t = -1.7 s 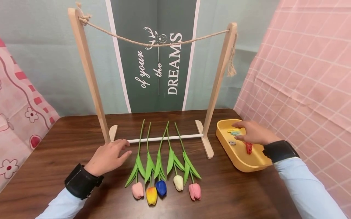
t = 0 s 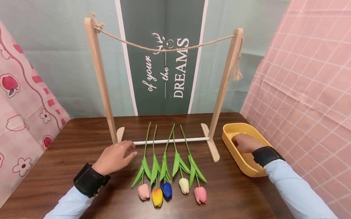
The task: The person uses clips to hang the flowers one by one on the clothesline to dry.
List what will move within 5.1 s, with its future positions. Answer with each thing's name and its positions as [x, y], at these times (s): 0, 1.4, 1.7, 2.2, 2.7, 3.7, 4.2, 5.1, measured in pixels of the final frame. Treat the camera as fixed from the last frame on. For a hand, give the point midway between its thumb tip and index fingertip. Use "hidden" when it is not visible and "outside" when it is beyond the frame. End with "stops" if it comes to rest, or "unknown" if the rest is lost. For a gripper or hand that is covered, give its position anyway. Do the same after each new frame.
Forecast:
pale pink tulip: [144, 163] [144, 163] [144, 163] [144, 163] [144, 163] [134, 150] [129, 142] [127, 113]
gray clip: hidden [214, 126] [205, 128] [200, 131] [199, 133] [187, 112] [177, 88] [156, 45]
left hand: [137, 153] [141, 149] [142, 151] [147, 152] [150, 154] [139, 137] [135, 130] [133, 108]
right hand: [242, 148] [217, 129] [208, 131] [201, 133] [198, 135] [190, 115] [181, 88] [161, 37]

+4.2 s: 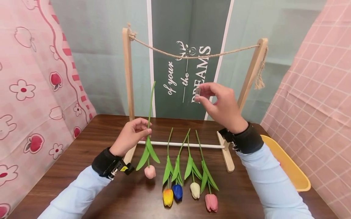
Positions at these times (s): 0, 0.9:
pale pink tulip: [149, 139] [149, 113]
gray clip: [197, 93] [182, 52]
left hand: [154, 129] [154, 109]
right hand: [201, 93] [187, 45]

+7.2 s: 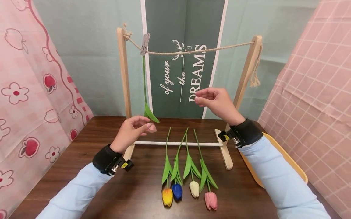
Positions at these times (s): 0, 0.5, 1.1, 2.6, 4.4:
left hand: [153, 125] [158, 133] [161, 139] [160, 143] [158, 149]
right hand: [199, 98] [208, 109] [222, 118] [263, 137] [275, 164]

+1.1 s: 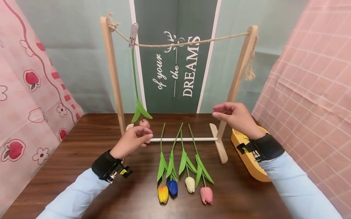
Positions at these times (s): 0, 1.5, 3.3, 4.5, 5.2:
left hand: [154, 137] [154, 141] [152, 147] stops
right hand: [217, 113] [258, 131] [270, 157] [269, 154] [269, 154]

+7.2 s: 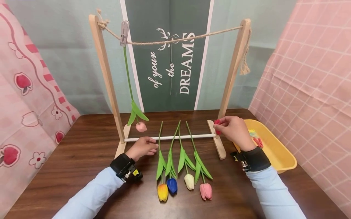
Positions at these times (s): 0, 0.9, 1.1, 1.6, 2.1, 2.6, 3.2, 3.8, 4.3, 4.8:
yellow-orange tulip: [161, 160] [161, 160] [161, 159] [161, 159] [160, 155] [158, 151] [156, 143] [154, 134] [151, 125] [149, 118]
red clip: [217, 127] [205, 128] [203, 127] [200, 128] [198, 125] [194, 123] [190, 113] [185, 101] [175, 91] [168, 80]
left hand: [159, 146] [163, 146] [163, 147] [163, 147] [161, 142] [160, 136] [159, 129] [157, 122] [154, 114] [152, 107]
right hand: [221, 126] [207, 128] [206, 127] [203, 128] [201, 126] [197, 123] [193, 112] [187, 100] [177, 90] [169, 79]

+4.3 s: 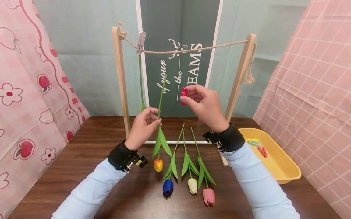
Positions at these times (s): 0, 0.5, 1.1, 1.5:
yellow-orange tulip: [160, 127] [159, 120] [158, 112] [157, 109]
red clip: [184, 96] [178, 86] [172, 67] [168, 49]
left hand: [163, 117] [161, 110] [160, 101] [158, 99]
right hand: [186, 95] [180, 84] [174, 63] [171, 45]

